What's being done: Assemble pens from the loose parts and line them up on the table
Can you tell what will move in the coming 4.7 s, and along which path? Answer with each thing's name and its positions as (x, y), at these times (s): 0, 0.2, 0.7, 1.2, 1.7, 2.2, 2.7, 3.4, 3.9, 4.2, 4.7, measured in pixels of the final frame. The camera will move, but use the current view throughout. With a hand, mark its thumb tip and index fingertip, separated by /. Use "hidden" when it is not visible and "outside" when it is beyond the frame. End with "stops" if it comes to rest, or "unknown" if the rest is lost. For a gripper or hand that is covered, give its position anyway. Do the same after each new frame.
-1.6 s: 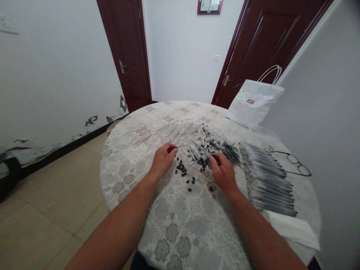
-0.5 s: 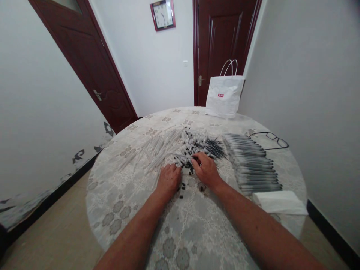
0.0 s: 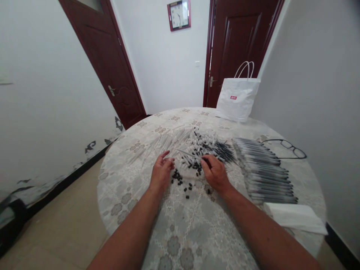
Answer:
clear gel pen: (192, 154) (185, 160) (184, 162) (183, 163) (186, 163) (186, 162) (226, 148) (250, 145) hidden hidden hidden
left hand: (172, 159)/(171, 154) (165, 157)/(165, 156) (169, 157)/(168, 157) (170, 157)/(170, 157) (172, 158)/(173, 158) (177, 159)/(176, 159) (180, 161)/(179, 163) (174, 159)/(174, 161) (171, 160)/(171, 160) (172, 161)/(173, 161) (175, 163)/(176, 163)
right hand: (202, 161)/(200, 161) (198, 165)/(197, 165) (197, 168)/(195, 166) (194, 168)/(194, 170) (198, 163)/(201, 174) (193, 165)/(191, 162) (236, 151)/(234, 150) (257, 148)/(256, 149) (220, 154)/(219, 153) (188, 166)/(192, 163) (189, 168)/(193, 166)

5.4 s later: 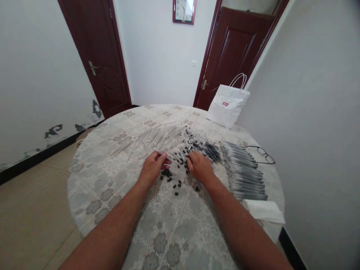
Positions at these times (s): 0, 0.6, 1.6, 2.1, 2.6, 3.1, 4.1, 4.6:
clear pen barrel: (165, 156) (166, 157) (165, 156) (166, 148) (166, 152) (169, 152) (170, 160) (168, 161)
black ink refill: hidden hidden (204, 154) (190, 152) (192, 157) (190, 157) hidden hidden
left hand: (167, 153)/(167, 157) (168, 154)/(167, 157) (168, 154)/(168, 156) (168, 146)/(167, 149) (166, 148)/(165, 151) (167, 149)/(167, 151) (165, 156)/(165, 158) (167, 157)/(167, 159)
right hand: (188, 159)/(189, 159) (205, 165)/(206, 165) (205, 156)/(205, 156) (194, 152)/(194, 153) (202, 159)/(201, 158) (200, 159)/(199, 158) (192, 167)/(189, 165) (186, 169)/(185, 168)

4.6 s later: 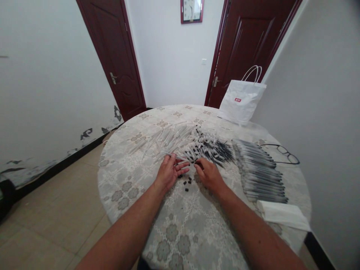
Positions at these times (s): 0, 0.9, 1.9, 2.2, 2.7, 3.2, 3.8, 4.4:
clear pen barrel: (178, 157) (180, 158) (182, 161) (184, 161) stops
left hand: (177, 154)/(177, 156) (180, 156)/(178, 157) (182, 157)/(179, 158) (184, 158)/(181, 158) (184, 159)/(181, 159) (183, 158)/(182, 159) stops
right hand: (196, 166)/(195, 165) (194, 165)/(192, 162) (195, 164)/(194, 163) (198, 162)/(196, 171) (197, 163)/(196, 171) (196, 165)/(195, 168) (196, 165)/(196, 171) (197, 165)/(197, 173)

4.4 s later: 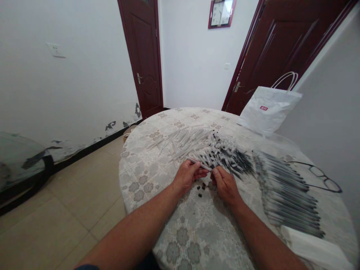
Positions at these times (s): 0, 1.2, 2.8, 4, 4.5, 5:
clear pen barrel: (201, 166) (214, 158) (214, 157) (209, 159) (205, 161) (204, 161)
left hand: (201, 162)/(200, 163) (189, 155)/(189, 155) (200, 162)/(201, 160) (194, 153)/(191, 153) (193, 151)/(192, 150) (194, 151)/(193, 151)
right hand: (214, 171)/(213, 180) (225, 165)/(222, 163) (229, 164)/(225, 162) (225, 166)/(223, 163) (217, 170)/(213, 166) (214, 168)/(212, 171)

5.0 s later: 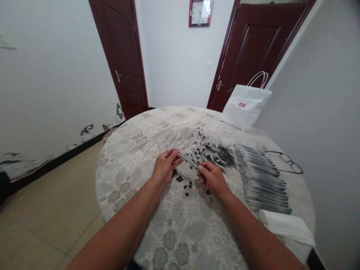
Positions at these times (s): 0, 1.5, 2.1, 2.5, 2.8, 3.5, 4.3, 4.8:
clear pen barrel: (188, 160) (253, 165) hidden hidden hidden hidden hidden hidden
left hand: (177, 152)/(177, 151) (178, 151)/(177, 153) (170, 151)/(170, 149) (177, 161)/(179, 157) (182, 169)/(181, 163) (181, 170)/(187, 169) (185, 170)/(187, 169) (189, 165)/(192, 164)
right hand: (198, 167)/(197, 169) (264, 171)/(260, 168) (256, 163)/(254, 160) (209, 168)/(204, 165) (200, 173)/(195, 170) (205, 169)/(201, 167) (205, 169)/(206, 169) (210, 166)/(210, 167)

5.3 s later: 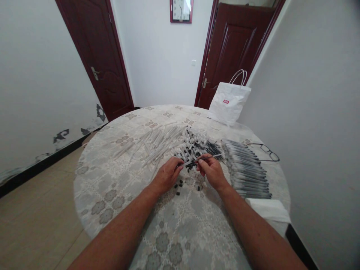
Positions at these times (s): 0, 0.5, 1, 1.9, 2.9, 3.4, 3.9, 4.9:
clear pen barrel: (183, 165) (182, 167) (182, 167) (186, 165) (172, 159) (176, 159) stops
left hand: (183, 168)/(185, 165) (183, 169)/(186, 166) (183, 168)/(186, 166) (185, 167)/(186, 163) (173, 156)/(172, 157) (178, 158)/(174, 158) (179, 158)/(175, 159) (180, 161)/(175, 161)
right hand: (199, 160)/(198, 161) (198, 161)/(196, 162) (202, 159)/(198, 155) (198, 164)/(195, 163) (191, 166)/(190, 165) (191, 165)/(191, 164) (192, 165)/(190, 163) (193, 164)/(191, 169)

